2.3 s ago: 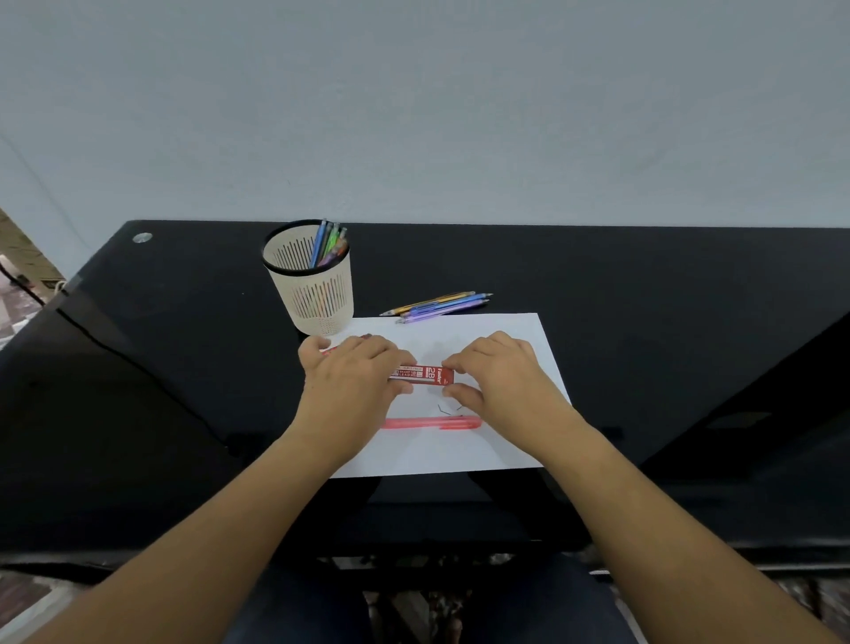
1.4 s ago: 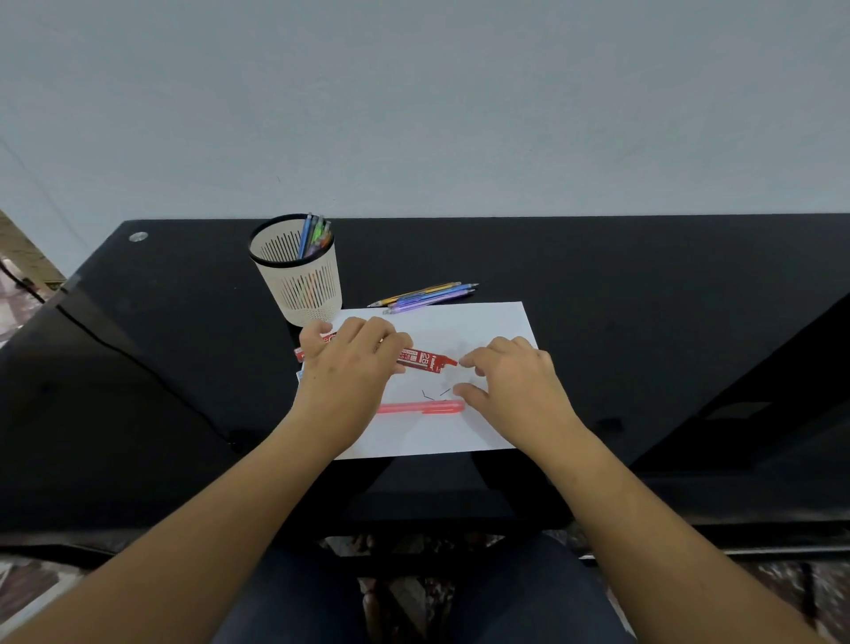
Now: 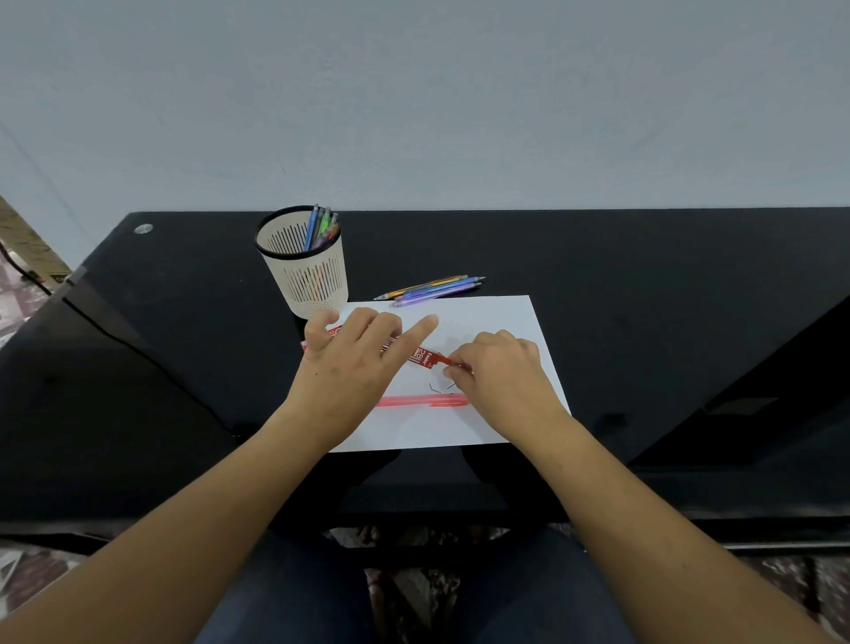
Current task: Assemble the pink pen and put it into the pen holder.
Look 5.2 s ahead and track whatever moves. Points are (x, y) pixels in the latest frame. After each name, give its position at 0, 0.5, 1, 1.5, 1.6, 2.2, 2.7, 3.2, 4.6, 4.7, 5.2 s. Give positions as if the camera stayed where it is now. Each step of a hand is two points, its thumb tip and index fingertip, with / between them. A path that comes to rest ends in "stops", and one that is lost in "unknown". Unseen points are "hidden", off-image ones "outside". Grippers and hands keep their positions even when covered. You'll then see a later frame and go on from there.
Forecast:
red lead refill case: (417, 355) (418, 356) (408, 351) (413, 353) (414, 353) (385, 349) (392, 354) (375, 347) (398, 361) stops
thin pencil lead: hidden hidden hidden hidden hidden (420, 354) (431, 364) (438, 352) (453, 361) (451, 364) (459, 363)
left hand: (356, 373)/(410, 313) (356, 380)/(400, 329) (372, 377)/(391, 339) (365, 380)/(392, 341) (364, 379)/(392, 339) (358, 366)/(376, 330) (361, 369)/(382, 331) (346, 367)/(360, 330) (374, 377)/(399, 351) (405, 371)/(409, 346) (433, 363)/(431, 359)
right hand: (446, 355)/(444, 353) (446, 358)/(446, 351) (437, 360)/(441, 344) (430, 362)/(436, 360) (429, 362)/(437, 363) (468, 347)/(460, 356) (429, 364)/(436, 338) (463, 353)/(459, 355) (478, 354)/(467, 347) (475, 356)/(465, 349) (467, 362)/(461, 339)

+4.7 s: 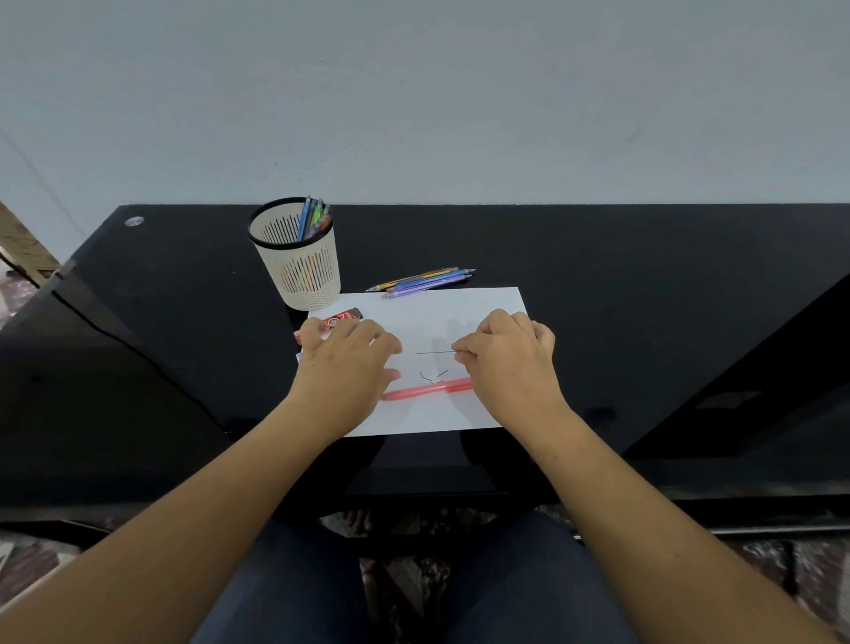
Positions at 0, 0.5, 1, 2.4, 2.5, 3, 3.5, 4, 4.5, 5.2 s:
pink mechanical pen: (425, 389) (425, 389) (453, 388) (382, 363) (382, 362) (383, 362) (384, 362) (385, 366) (384, 369) (363, 335)
thin pencil lead: (441, 352) (449, 350) (470, 348) (455, 356) (454, 355) (454, 353) (451, 353) (445, 357) hidden hidden
left hand: (396, 359)/(400, 335) (423, 350)/(422, 347) (442, 383)/(428, 366) (371, 349)/(367, 348) (370, 349)/(366, 348) (370, 348)/(367, 349) (374, 348)/(371, 345) (378, 354)/(374, 348) (377, 354)/(375, 351) (345, 331)/(354, 327)
right hand: (465, 344)/(455, 337) (456, 349)/(451, 328) (484, 344)/(477, 343) (468, 350)/(463, 351) (469, 350)/(464, 350) (470, 347)/(465, 346) (466, 344)/(457, 343) (459, 345)/(451, 342) (453, 347)/(443, 346) (450, 350)/(475, 290)

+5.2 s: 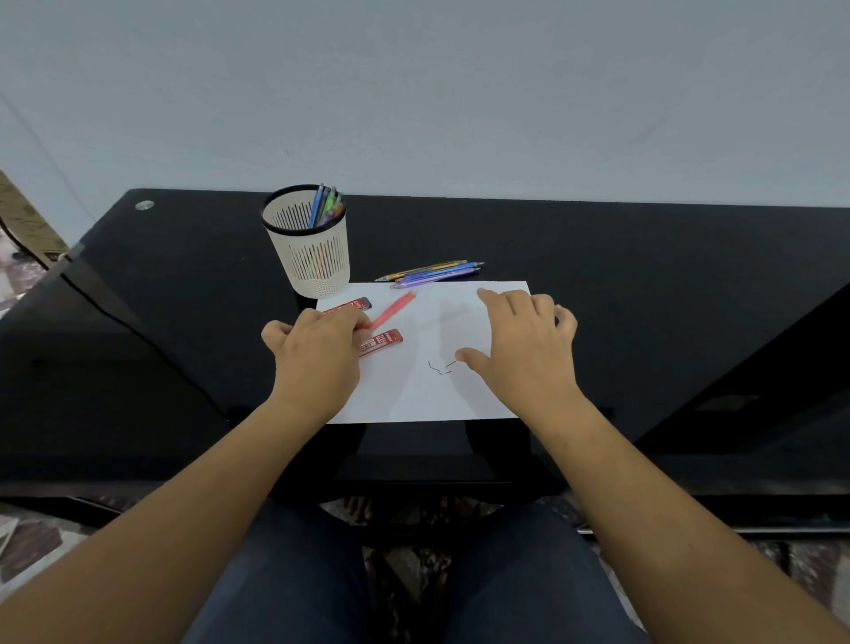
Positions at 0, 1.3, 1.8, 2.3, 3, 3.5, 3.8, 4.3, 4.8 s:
pink mechanical pen: (380, 320) (401, 346) (401, 344) (398, 343) (398, 344) (406, 347) (410, 342) (435, 318) (457, 302)
left hand: (355, 319)/(365, 316) (382, 338)/(386, 327) (381, 336)/(389, 326) (374, 332)/(384, 327) (375, 334)/(383, 328) (381, 337)/(394, 330) (378, 329)/(392, 324) (384, 346)/(389, 332) (388, 352)/(393, 336)
right hand: (460, 341)/(486, 282) (480, 348)/(472, 346) (462, 342)/(458, 341) (463, 336)/(457, 336) (464, 335)/(458, 337) (456, 340)/(455, 336) (459, 341)/(446, 325) (455, 298)/(457, 291) (454, 255)/(472, 227)

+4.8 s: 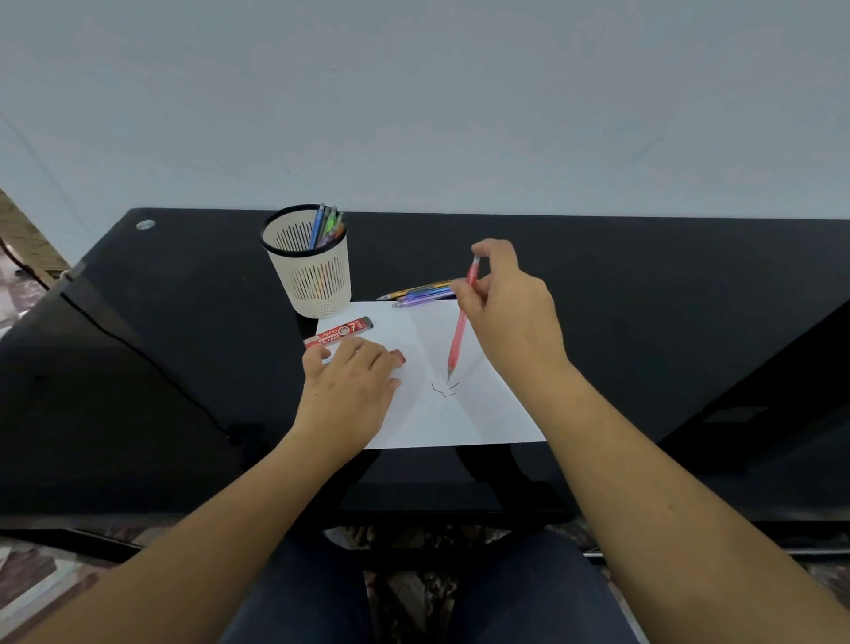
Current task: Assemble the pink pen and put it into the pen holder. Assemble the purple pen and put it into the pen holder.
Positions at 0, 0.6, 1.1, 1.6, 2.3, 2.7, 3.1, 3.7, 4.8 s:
pink mechanical pen: (461, 323) (452, 321) (454, 311) (461, 306) (432, 224) (344, 209) (323, 240) stops
left hand: (390, 374)/(395, 357) (383, 370)/(397, 360) (382, 373)/(396, 363) (383, 373)/(396, 365) (331, 336)/(328, 312) (301, 330)/(297, 307) (307, 339)/(304, 318) (424, 378)/(422, 359) (446, 430)/(439, 362)
right hand: (457, 276)/(475, 247) (448, 270)/(459, 245) (457, 256)/(473, 231) (464, 253)/(480, 225) (458, 209)/(473, 197) (351, 179)/(383, 161) (334, 209)/(351, 205) (473, 334)/(474, 319) (476, 364)/(456, 342)

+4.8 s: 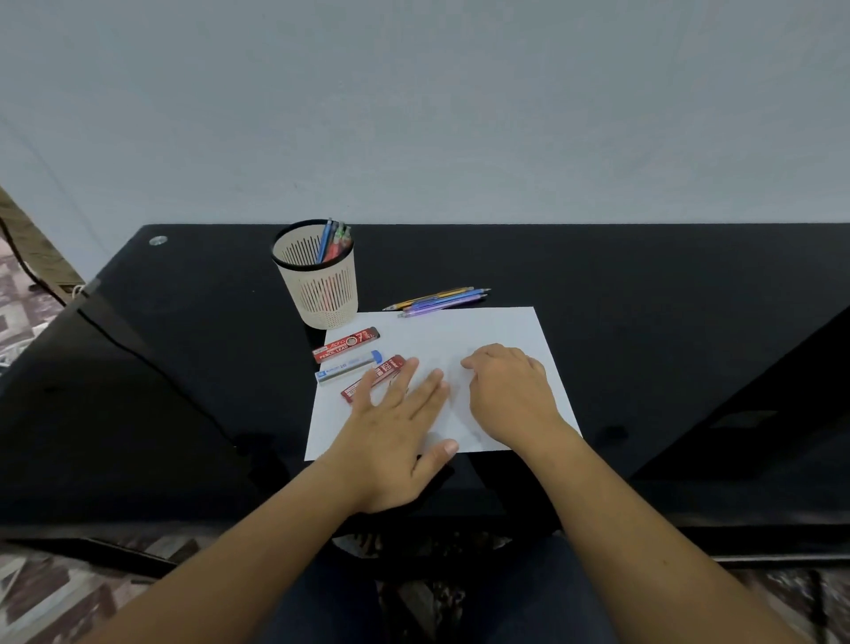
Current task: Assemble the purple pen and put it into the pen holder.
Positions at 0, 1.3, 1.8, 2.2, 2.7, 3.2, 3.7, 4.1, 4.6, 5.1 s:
purple mechanical pen: (442, 305) (442, 305) (442, 305) (448, 299) (455, 321) (497, 343) (455, 372) (435, 369) (431, 365) (409, 366)
red lead refill case: (373, 378) (352, 365) hidden hidden hidden hidden hidden hidden hidden hidden
left hand: (453, 438)/(445, 371) (409, 415)/(384, 354) (422, 331)/(412, 285) (418, 305)/(416, 300) (411, 321)/(419, 310) (377, 368)/(381, 345) (412, 387)/(410, 366) (386, 374)/(390, 367) (408, 378)/(413, 363) (389, 365)/(393, 354)
right hand: (481, 372)/(462, 351) (463, 370)/(443, 351) (484, 322)/(474, 307) (489, 309)/(481, 294) (493, 319)/(482, 303) (480, 347)/(474, 331) (449, 366)/(438, 351) (463, 367)/(454, 349) (463, 362)/(453, 343) (496, 364)/(477, 355)

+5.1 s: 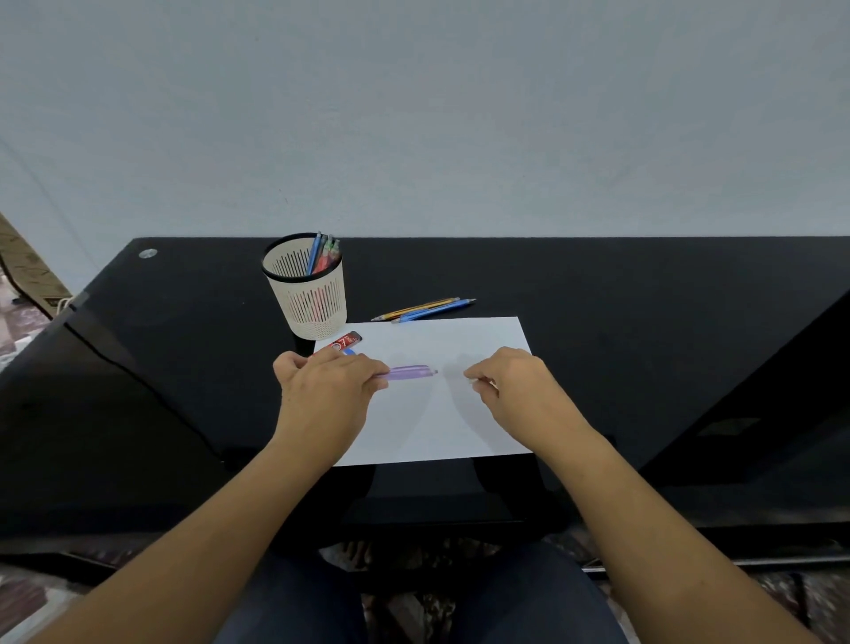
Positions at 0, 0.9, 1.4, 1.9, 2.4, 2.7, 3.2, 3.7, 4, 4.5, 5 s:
purple mechanical pen: (396, 374) (408, 380) (387, 381) (393, 378) (411, 401) (424, 416) (415, 411) stops
red lead refill case: hidden hidden hidden hidden (345, 371) (345, 371) (345, 371) (345, 371) (347, 374) (386, 365) (431, 375)
small pen end plug: (436, 372) (451, 378) (457, 388) (452, 409) (454, 410) (454, 410) (454, 410) hidden hidden hidden hidden
left hand: (377, 373)/(381, 363) (396, 376)/(398, 363) (373, 373)/(373, 362) (379, 372)/(380, 361) (402, 397)/(406, 382) (424, 405)/(430, 389) (387, 375)/(377, 351) (344, 376)/(331, 364) (347, 377)/(335, 364) (379, 366)/(379, 342) (410, 408)/(410, 369)
right hand: (480, 372)/(462, 364) (452, 376)/(448, 374) (460, 382)/(459, 384) (454, 396)/(452, 395) (470, 396)/(458, 387) (483, 402)/(459, 385) (465, 393)/(450, 374) (439, 386)/(427, 374) (444, 385)/(431, 375) (451, 372)/(441, 350) (445, 382)/(443, 355)

